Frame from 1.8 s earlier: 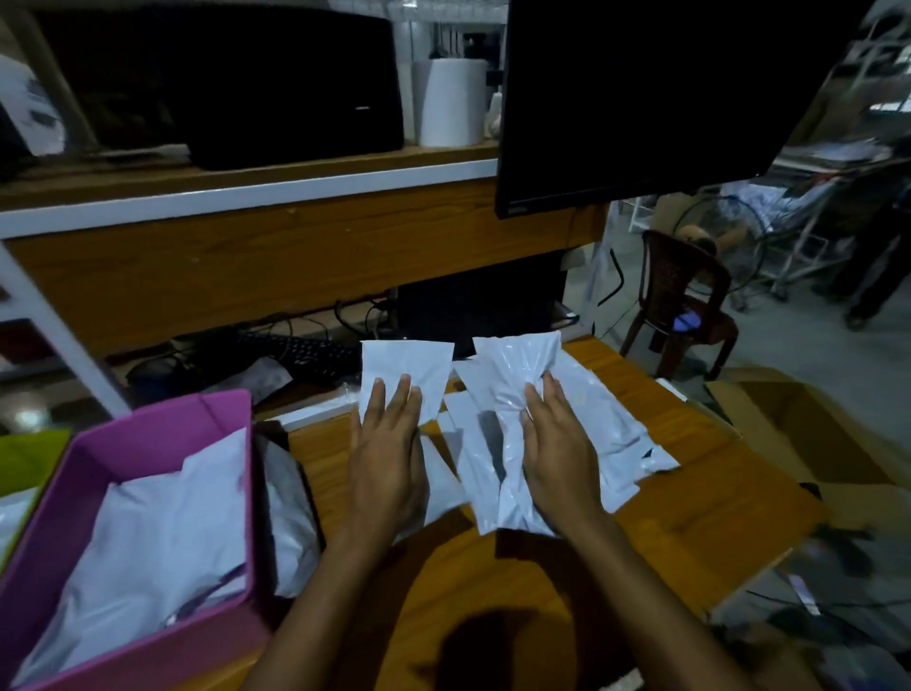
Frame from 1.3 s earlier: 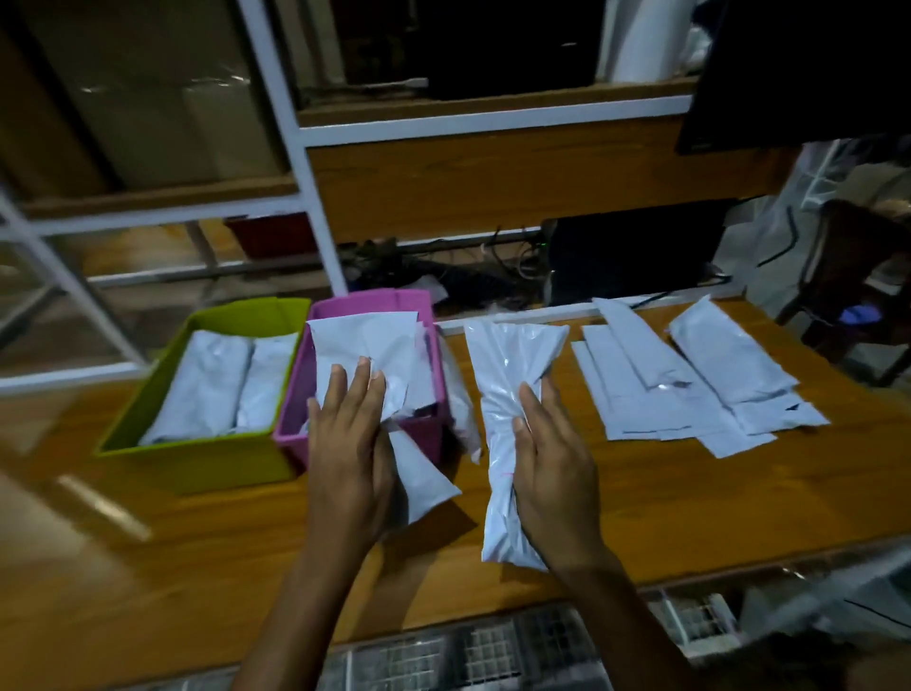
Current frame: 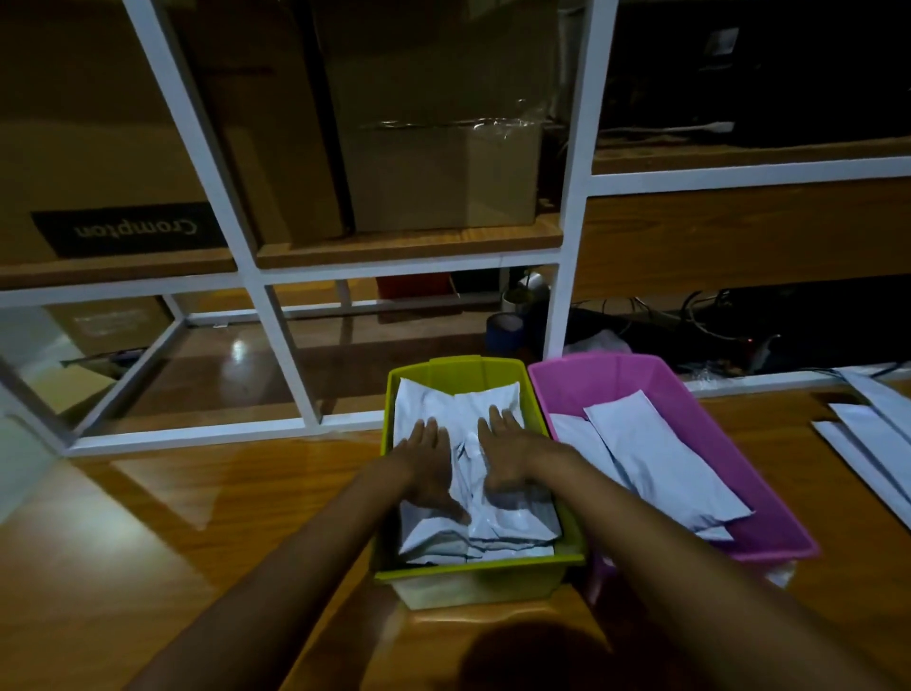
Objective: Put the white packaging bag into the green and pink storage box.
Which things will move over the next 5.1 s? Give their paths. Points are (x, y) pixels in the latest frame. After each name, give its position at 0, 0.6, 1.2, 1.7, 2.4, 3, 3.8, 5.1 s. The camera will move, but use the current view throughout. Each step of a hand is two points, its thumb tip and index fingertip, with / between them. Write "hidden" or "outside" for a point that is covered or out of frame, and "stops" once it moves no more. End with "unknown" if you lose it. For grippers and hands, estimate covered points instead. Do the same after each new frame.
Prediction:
white packaging bag: (498, 463) (496, 466) (492, 446) stops
white packaging bag: outside outside outside outside outside (884, 447) outside (567, 483)
white packaging bag: outside outside outside outside outside outside outside (641, 461)
left hand: (467, 517)/(440, 424) (476, 483)/(443, 417) outside/(897, 667) outside outside outside/(897, 405) outside (620, 463)/(572, 421)
right hand: (487, 484)/(482, 414) (493, 474)/(494, 410) outside outside outside outside outside (655, 442)/(644, 408)

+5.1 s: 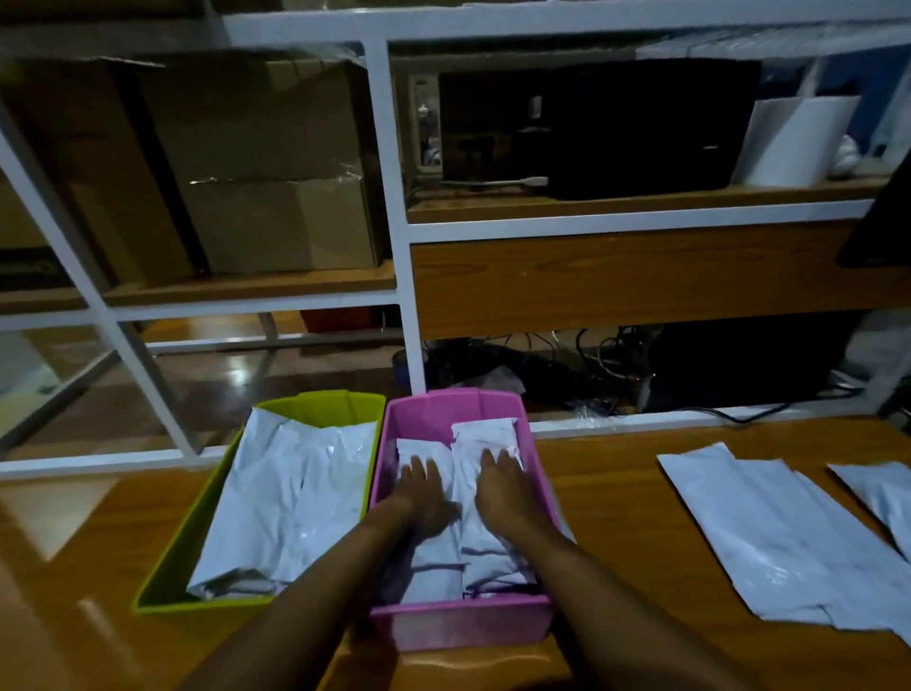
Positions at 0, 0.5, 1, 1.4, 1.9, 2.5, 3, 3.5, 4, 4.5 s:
white packaging bag: (427, 520) (427, 521) (420, 511) (417, 498) stops
white packaging bag: (733, 527) (733, 527) (733, 527) (733, 527) (733, 527) (734, 523) (696, 514) (755, 498) outside outside
white packaging bag: (797, 534) (797, 534) (797, 534) (797, 534) (797, 534) (792, 532) (770, 521) (884, 520) outside outside
left hand: (457, 500)/(424, 457) (441, 564)/(433, 473) (444, 504)/(431, 438) (624, 576)/(589, 506) (831, 646)/(784, 568) (774, 497)/(708, 458) (709, 490)/(687, 465) (753, 465)/(739, 422) (790, 650)/(758, 559) (408, 690)/(387, 593)
right hand: (488, 479)/(488, 445) (458, 497)/(475, 446) (473, 462)/(488, 418) (699, 596)/(708, 519) outside (820, 507)/(810, 498) (755, 498)/(755, 473) (867, 483)/(854, 459) outside outside/(566, 604)

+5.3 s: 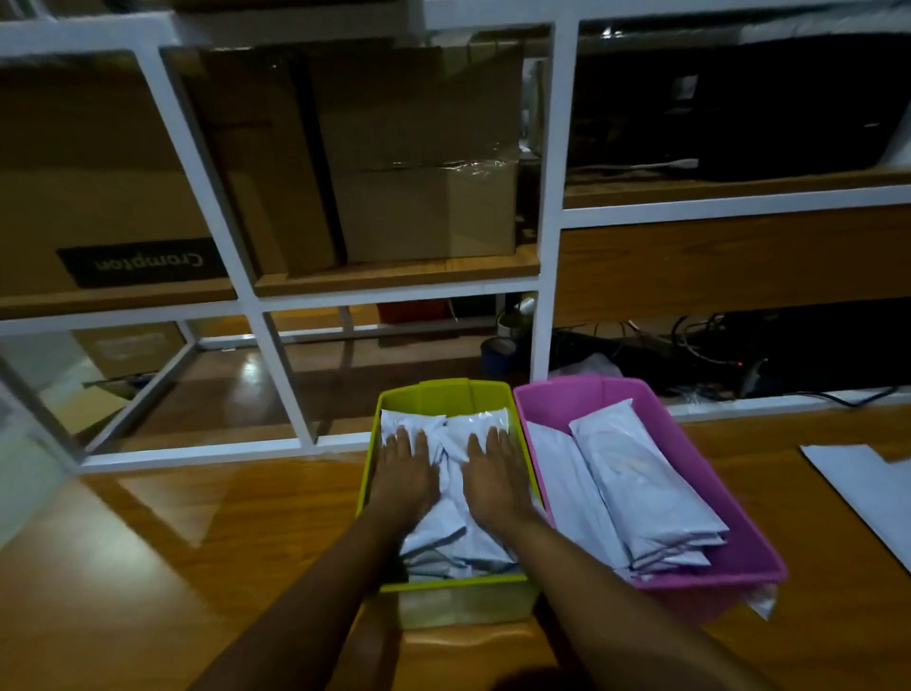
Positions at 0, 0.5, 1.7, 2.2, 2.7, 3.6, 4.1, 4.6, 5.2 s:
white packaging bag: (868, 492) (868, 492) (868, 492) (868, 492) outside outside (747, 538) (575, 484) (578, 499)
white packaging bag: outside outside outside outside outside outside outside (662, 480) (644, 488)
left hand: (435, 471)/(413, 460) (425, 482)/(417, 439) outside outside outside/(898, 457) outside/(907, 440) (756, 505)/(716, 446) (590, 455)/(556, 423) (598, 470)/(571, 423)
right hand: (464, 463)/(475, 454) (468, 493)/(471, 440) outside outside outside outside outside/(899, 475) (617, 452)/(625, 431) (639, 453)/(637, 411)

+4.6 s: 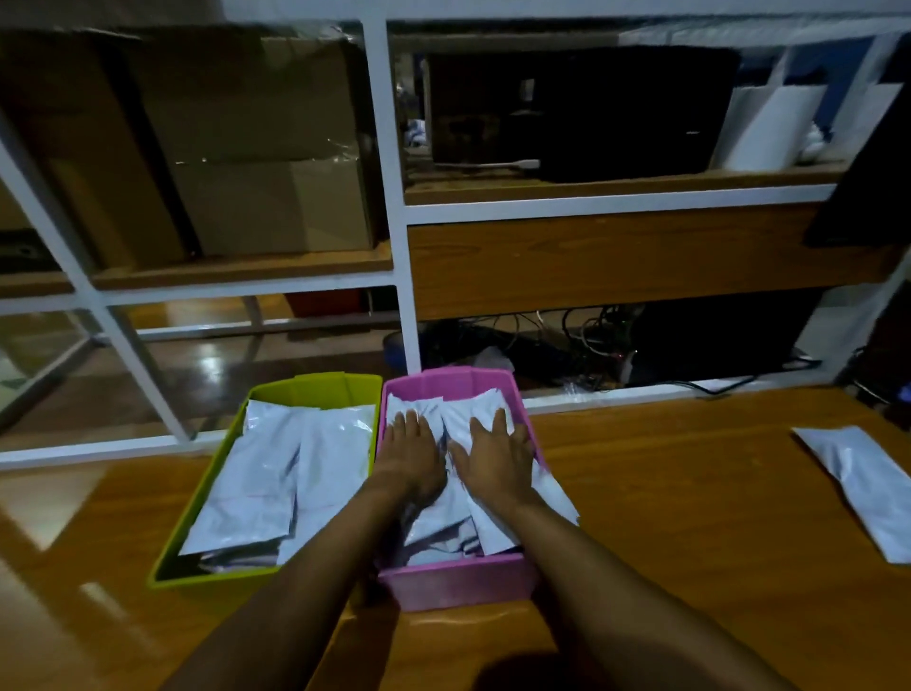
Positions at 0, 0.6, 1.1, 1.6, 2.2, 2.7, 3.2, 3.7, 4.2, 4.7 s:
white packaging bag: (498, 467) (481, 475) (502, 470) (502, 470) (502, 470) (502, 470) (502, 470) hidden hidden hidden
white packaging bag: (574, 508) (574, 508) (574, 508) (562, 509) (713, 504) (708, 493) (466, 415) (426, 459) (425, 464) outside
white packaging bag: (868, 487) (868, 487) (868, 487) (868, 487) (897, 496) (831, 521) (603, 432) (492, 463) (489, 466) outside
left hand: (441, 445)/(417, 415) (448, 460)/(433, 415) (612, 452)/(604, 414) (581, 519)/(567, 492) (748, 518)/(715, 482) (740, 505)/(740, 453) (525, 435)/(517, 387) (450, 445)/(425, 419) (454, 459)/(434, 422) (458, 470)/(440, 433)
right hand: (458, 441)/(475, 421) (481, 442)/(485, 402) (618, 442)/(616, 404) (709, 504)/(692, 466) (859, 503)/(861, 465) (824, 534)/(811, 492) (628, 459)/(632, 405) (471, 461)/(478, 421) (469, 456)/(479, 409) (493, 469)/(508, 415)

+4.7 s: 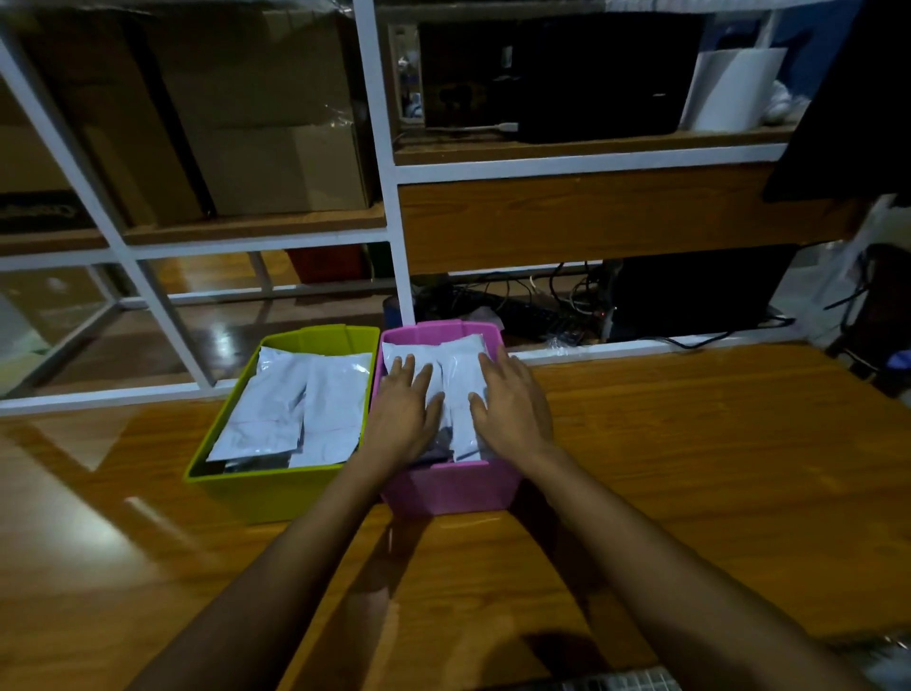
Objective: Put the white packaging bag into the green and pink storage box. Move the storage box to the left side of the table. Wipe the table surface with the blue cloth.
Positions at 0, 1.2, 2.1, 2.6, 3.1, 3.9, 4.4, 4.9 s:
green plastic storage box: (289, 422) (89, 492) outside outside outside hidden hidden hidden
pink plastic storage box: (444, 416) (296, 459) (147, 459) (148, 445) (150, 439) (150, 439) hidden hidden
left hand: (439, 393)/(426, 366) (101, 508)/(81, 552) outside outside outside (453, 533)/(450, 477) (890, 572)/(883, 530) outside
right hand: (469, 392)/(483, 348) (276, 476)/(315, 418) (38, 470)/(83, 416) (24, 455)/(67, 406) outside/(41, 390) (493, 559)/(545, 494) outside outside

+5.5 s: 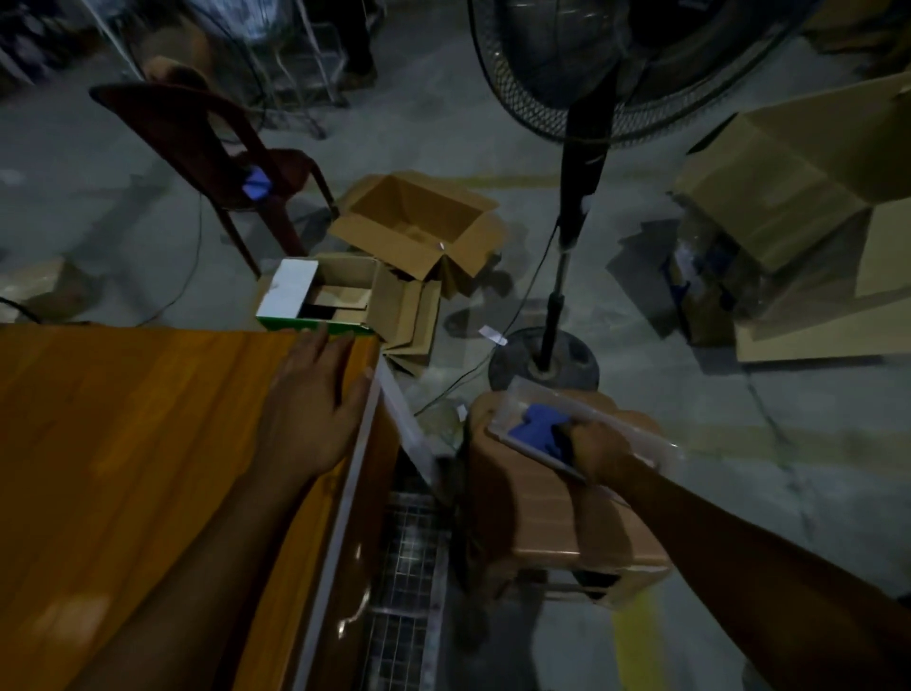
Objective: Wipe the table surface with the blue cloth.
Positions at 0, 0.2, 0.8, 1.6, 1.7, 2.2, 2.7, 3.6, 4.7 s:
blue cloth: (545, 432) (543, 431) (417, 340) (285, 423) (301, 393) (274, 393) (145, 402) (12, 377) outside
left hand: (365, 362)/(355, 330) (360, 362)/(350, 331) (256, 414)/(252, 383) (156, 442)/(146, 420) (149, 449)/(135, 411) (1, 533)/outside outside outside outside
right hand: (568, 435)/(567, 431) (570, 445)/(565, 437) (436, 346)/(447, 279) (211, 466)/(244, 380) (220, 406)/(267, 338) (181, 419)/(219, 349) (28, 453)/(72, 382) outside outside

